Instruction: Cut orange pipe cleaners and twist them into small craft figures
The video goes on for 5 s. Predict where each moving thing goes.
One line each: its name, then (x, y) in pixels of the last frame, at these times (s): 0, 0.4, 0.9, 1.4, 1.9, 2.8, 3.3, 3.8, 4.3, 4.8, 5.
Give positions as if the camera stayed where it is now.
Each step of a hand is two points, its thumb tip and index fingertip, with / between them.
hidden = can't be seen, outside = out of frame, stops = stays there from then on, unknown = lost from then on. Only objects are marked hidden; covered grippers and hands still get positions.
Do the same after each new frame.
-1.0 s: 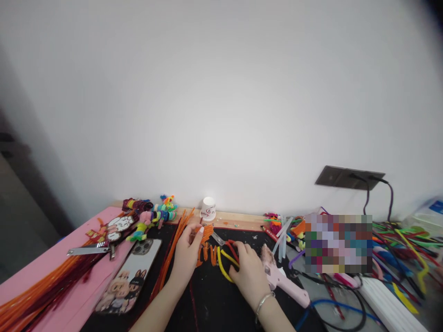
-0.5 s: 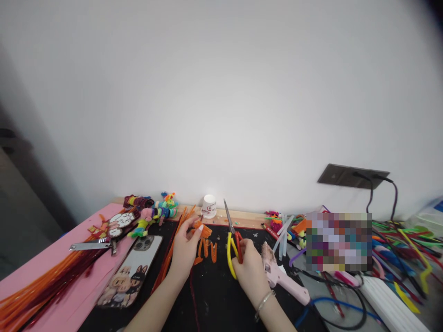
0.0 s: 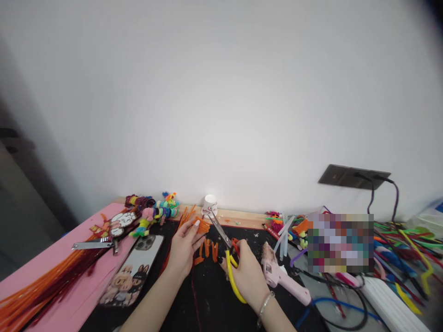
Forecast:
scissors with red and yellow handles: (228, 247) (229, 250) (229, 250) (230, 249) (228, 262) (229, 259) (230, 259) (234, 256) (252, 246) stops
small folded orange pipe cleaner bunch: (204, 227) (202, 227) (202, 229) (204, 227) (205, 223) (213, 227) (213, 227) (214, 227) (221, 238) (226, 242) (228, 242)
left hand: (200, 223)/(196, 220) (199, 221)/(196, 218) (201, 222)/(192, 226) (202, 222)/(199, 222) (202, 223)/(198, 221) (212, 226)/(209, 232) (211, 227)/(209, 232) (212, 226)/(208, 232) (217, 236)/(211, 238) (219, 237)/(212, 238) (221, 239)/(220, 242)
right hand: (228, 259)/(235, 256) (227, 261)/(232, 258) (228, 260)/(233, 259) (229, 257)/(236, 259) (227, 252)/(219, 280) (234, 246)/(220, 272) (232, 246)/(224, 272) (235, 241)/(228, 270) (229, 244)/(233, 251) (232, 243)/(238, 246) (234, 243)/(240, 246)

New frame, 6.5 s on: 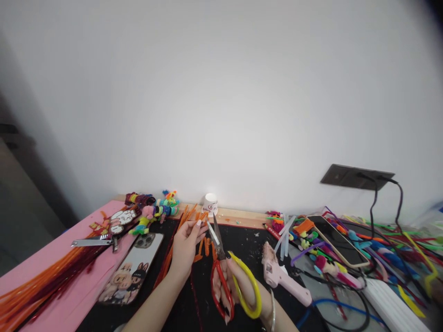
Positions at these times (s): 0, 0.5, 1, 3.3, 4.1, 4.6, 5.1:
scissors with red and yellow handles: (224, 263) (229, 258) (231, 257) (237, 246) (233, 240) stops
small folded orange pipe cleaner bunch: (203, 219) (211, 222) (212, 224) (212, 248) stops
long orange pipe cleaner: hidden hidden hidden hidden hidden (171, 255) (175, 246)
bunch of long orange pipe cleaners: (170, 252) (170, 252) (170, 252) (164, 263) (169, 258) (169, 261) (178, 263)
left hand: (203, 220)/(201, 225) (211, 226)/(210, 230) (212, 228)/(212, 232) (172, 240)/(173, 239) (174, 232)/(177, 225) (175, 226)/(174, 231) (182, 215)/(181, 226)
right hand: (225, 253)/(213, 282) (230, 246)/(212, 271) (232, 243)/(223, 272) (228, 246)/(230, 260) (229, 254)/(236, 257) (230, 253)/(233, 252) (237, 248)/(239, 242)

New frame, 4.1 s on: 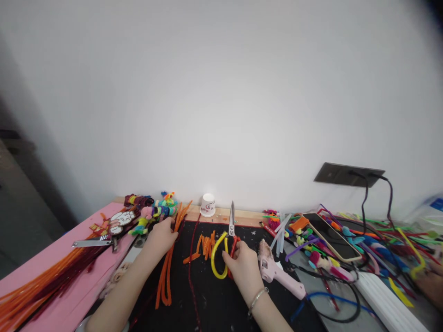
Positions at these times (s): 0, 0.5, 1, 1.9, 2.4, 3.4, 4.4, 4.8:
long orange pipe cleaner: hidden (170, 254) (174, 245) (247, 260) (249, 267) (248, 267) (260, 271) (251, 273)
bunch of long orange pipe cleaners: (168, 257) (168, 259) (176, 261) (179, 258) stops
short orange pipe cleaner piece: (191, 258) (191, 258) (191, 258) (196, 256) (194, 221) (197, 223) stops
left hand: (172, 232)/(176, 225) (174, 226)/(173, 231) (181, 215)/(179, 226) (197, 243)/(199, 241) (199, 222)/(196, 222) (203, 226)/(201, 231) (209, 233)/(204, 234) (208, 231)/(204, 231)
right hand: (226, 252)/(233, 254) (228, 251)/(231, 250) (235, 246)/(236, 241) (236, 239)/(230, 231) (232, 242)/(228, 240) (223, 248)/(219, 242) (229, 240)/(224, 245) (227, 243)/(222, 236)

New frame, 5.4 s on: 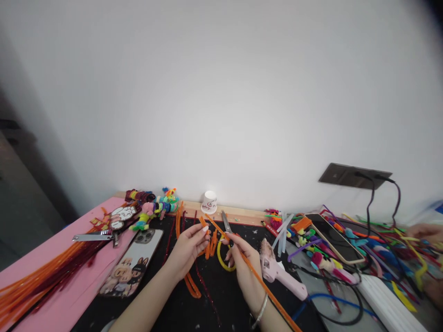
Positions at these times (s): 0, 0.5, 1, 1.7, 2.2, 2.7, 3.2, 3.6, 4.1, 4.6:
long orange pipe cleaner: (255, 275) (253, 274) (256, 277) (257, 281) (257, 280) (262, 281) (253, 242) (243, 242) (234, 243) (237, 241)
left hand: (210, 229)/(208, 226) (211, 229)/(208, 228) (211, 229)/(208, 228) (212, 229)/(211, 234) (213, 231)/(212, 235) (213, 232)/(207, 241) (222, 247)/(210, 257) (224, 277)/(214, 283) (224, 270)/(216, 280) (223, 280)/(215, 287)
right hand: (231, 242)/(225, 235) (231, 242)/(225, 235) (226, 245)/(221, 237) (222, 249)/(217, 239) (221, 249)/(216, 240) (219, 253)/(215, 246) (233, 239)/(235, 248) (227, 245)/(229, 251) (226, 243)/(227, 260) (226, 243)/(231, 259)

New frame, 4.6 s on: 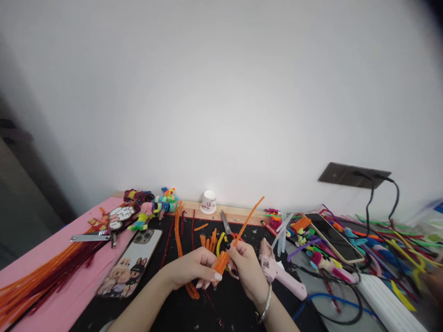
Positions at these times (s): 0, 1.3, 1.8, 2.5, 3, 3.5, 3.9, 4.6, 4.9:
long orange pipe cleaner: (236, 241) (247, 237) (246, 237) (249, 240) (248, 246) (244, 253) (243, 252) (236, 247) (234, 246)
left hand: (222, 280)/(214, 287) (218, 246)/(208, 254) (221, 251)/(214, 266) (222, 256)/(222, 266) (222, 251)/(217, 268) (220, 243)/(220, 237) (219, 242)/(217, 244) (213, 233)/(214, 232) (217, 238)/(220, 242)
right hand: (225, 242)/(230, 259) (230, 239)/(231, 247) (230, 239)/(230, 248) (226, 242)/(230, 250) (225, 245)/(230, 254) (224, 246)/(226, 256) (223, 246)/(226, 257) (227, 243)/(227, 245) (228, 243)/(227, 245)

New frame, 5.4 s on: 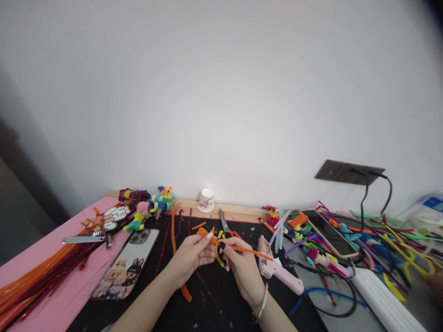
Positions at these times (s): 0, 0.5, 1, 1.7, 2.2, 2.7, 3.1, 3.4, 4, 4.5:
long orange pipe cleaner: (230, 246) (224, 246) (221, 246) (222, 257) (229, 245) (230, 244) (230, 243) (228, 245) (224, 258) (220, 260)
left hand: (215, 233)/(214, 243) (216, 235)/(214, 246) (217, 237)/(208, 249) (223, 287)/(215, 295) (217, 237)/(212, 258) (222, 251)/(216, 269) (221, 252)/(213, 271) (216, 241)/(217, 246) (224, 270)/(211, 275) (224, 270)/(210, 281)
right hand: (223, 243)/(221, 247) (219, 247)/(217, 248) (223, 240)/(224, 255) (222, 247)/(227, 265) (227, 239)/(232, 256) (229, 237)/(232, 257) (227, 237)/(232, 257) (226, 239)/(231, 258) (226, 243)/(233, 259) (219, 249)/(225, 264)

